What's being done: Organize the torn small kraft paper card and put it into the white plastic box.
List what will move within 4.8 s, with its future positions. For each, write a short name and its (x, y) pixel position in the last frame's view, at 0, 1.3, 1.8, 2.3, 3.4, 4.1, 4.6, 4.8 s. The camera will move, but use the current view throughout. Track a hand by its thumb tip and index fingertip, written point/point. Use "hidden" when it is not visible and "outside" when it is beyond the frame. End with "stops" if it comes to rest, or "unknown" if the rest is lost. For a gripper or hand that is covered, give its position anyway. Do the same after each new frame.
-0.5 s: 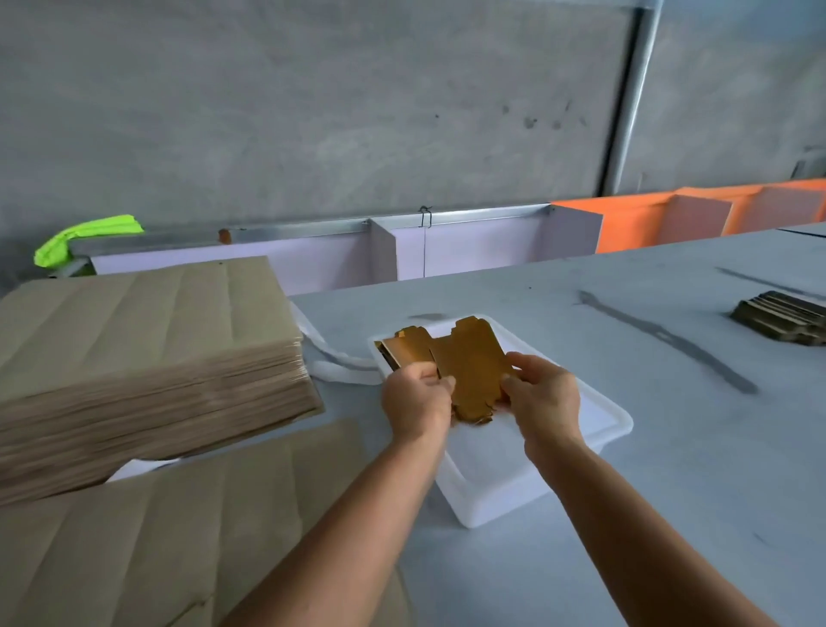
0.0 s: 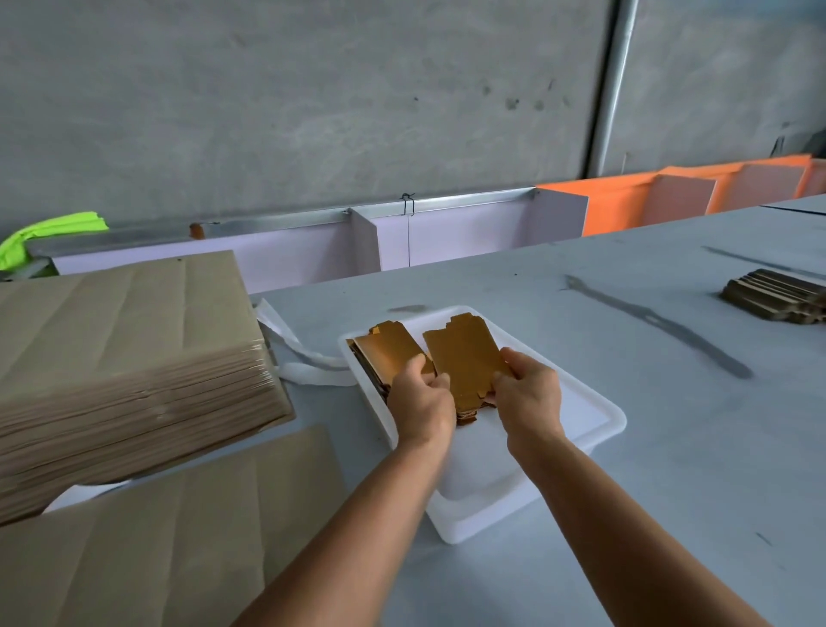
left hand: (439, 372)/(442, 357) (401, 377)/(422, 351) (400, 383)/(423, 353) (380, 386)/(378, 356) (319, 515)/(327, 475) outside outside outside
right hand: (502, 386)/(484, 358) (485, 363)/(476, 361) (467, 403)/(450, 377) (479, 384)/(443, 362) (377, 438)/(368, 437) outside outside outside

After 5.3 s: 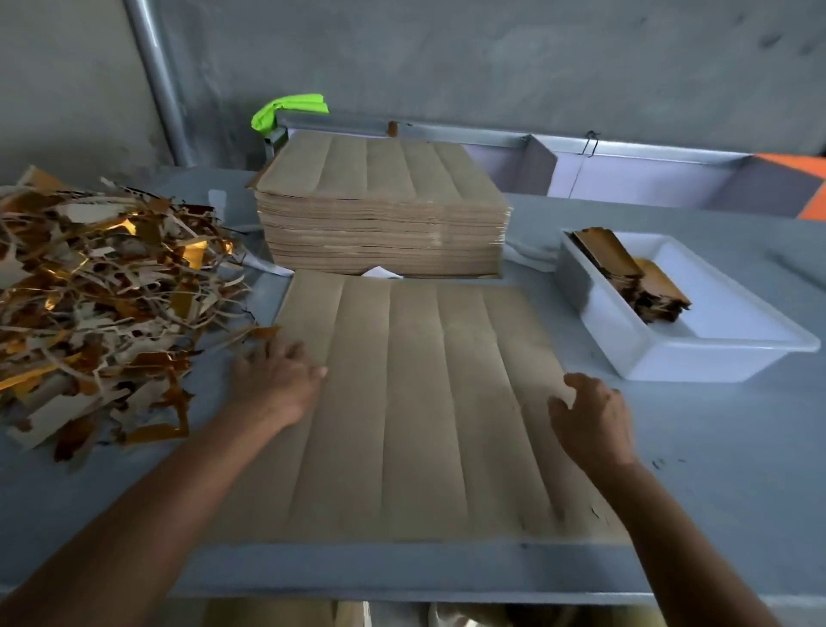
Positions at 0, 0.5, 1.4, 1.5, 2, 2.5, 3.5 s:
large creased kraft paper sheet: (417, 394) (417, 394) (417, 394) (417, 394) (418, 401) (421, 399) (436, 398)
left hand: (320, 362)/(300, 347) (571, 548)/(544, 464) (571, 550)/(554, 469) (572, 547)/(554, 468) (555, 461)/(523, 452) (522, 447)/(512, 429) (351, 376)/(302, 373)
right hand: (558, 398)/(562, 384) (601, 430)/(584, 420) (588, 437)/(576, 432) (589, 436)/(575, 430) (570, 411)/(577, 441) (566, 397)/(561, 417) (576, 419)/(571, 395)

